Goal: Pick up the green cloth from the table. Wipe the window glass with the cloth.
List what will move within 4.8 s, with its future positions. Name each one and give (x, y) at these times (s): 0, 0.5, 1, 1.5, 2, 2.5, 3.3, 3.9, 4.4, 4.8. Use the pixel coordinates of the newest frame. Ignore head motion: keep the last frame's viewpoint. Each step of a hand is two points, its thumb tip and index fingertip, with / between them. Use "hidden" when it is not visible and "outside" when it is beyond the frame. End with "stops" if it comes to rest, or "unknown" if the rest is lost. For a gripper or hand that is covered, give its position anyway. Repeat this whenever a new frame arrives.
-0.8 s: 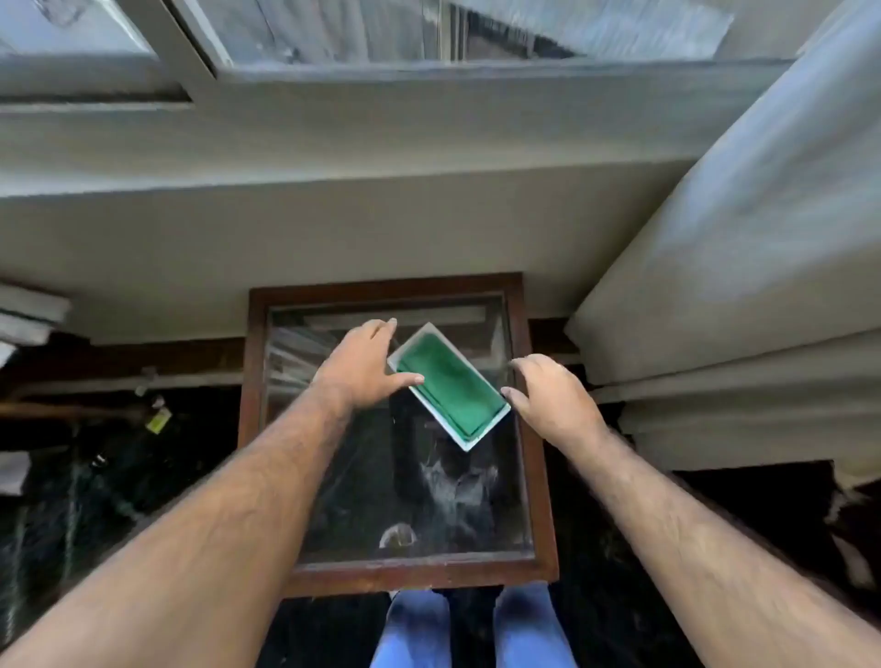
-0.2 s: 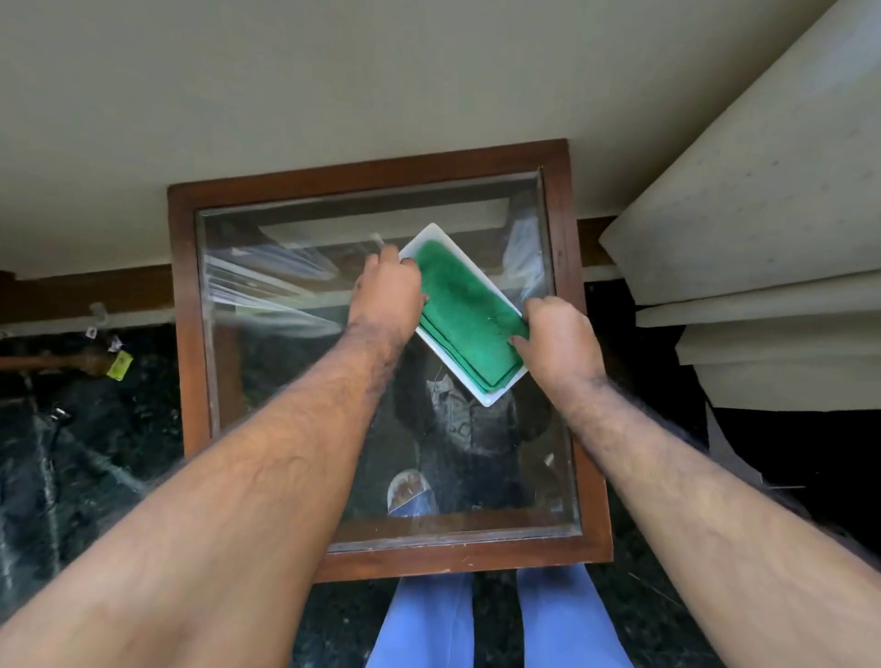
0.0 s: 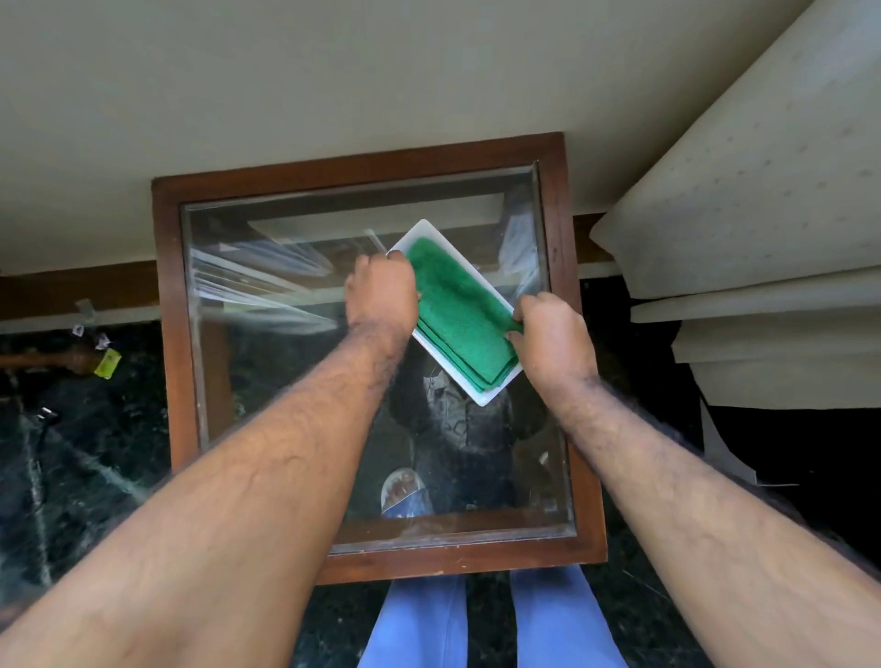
folded green cloth: (461, 313) (459, 290) outside hidden hidden hidden hidden hidden hidden hidden
left hand: (412, 292)/(388, 270) (413, 268)/(406, 255) outside unknown
right hand: (515, 329)/(521, 317) (518, 309)/(523, 307) outside unknown

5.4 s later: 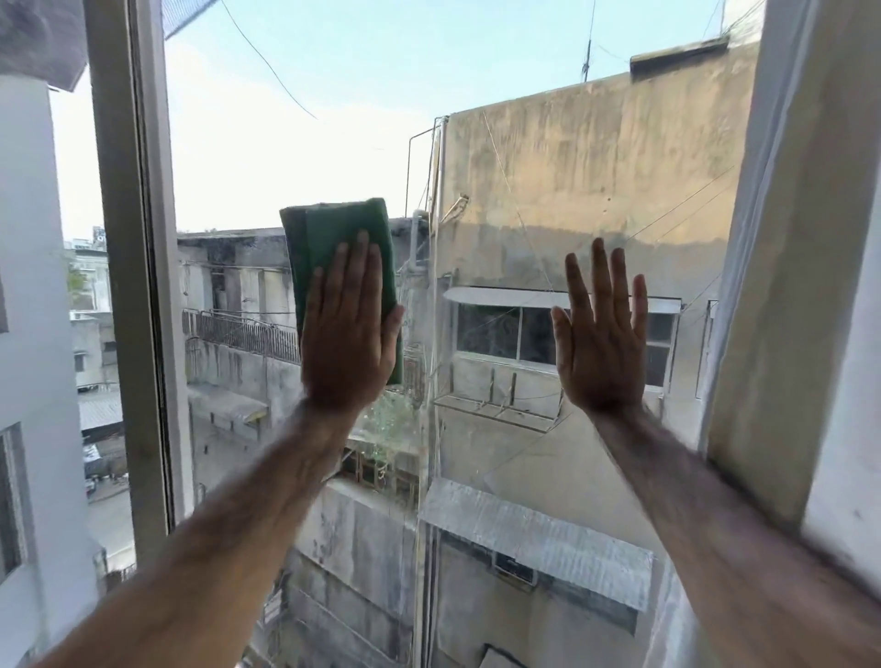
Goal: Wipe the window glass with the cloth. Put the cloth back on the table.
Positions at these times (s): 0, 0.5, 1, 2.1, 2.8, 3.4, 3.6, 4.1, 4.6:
folded green cloth: (343, 289) (343, 432) (468, 330) (427, 398) (429, 408) (401, 408) (384, 502) outside outside
left hand: (393, 301)/(363, 251) (382, 463)/(378, 411) (521, 372)/(512, 310) (450, 410)/(458, 365) (440, 348)/(426, 323) (348, 348)/(330, 348) (306, 479)/(293, 472) outside outside
right hand: (565, 303)/(581, 251) (567, 304)/(586, 249) (569, 304)/(586, 252) (567, 304)/(585, 252) (566, 305)/(584, 252) (449, 464)/(449, 438) (451, 518)/(453, 490) outside outside

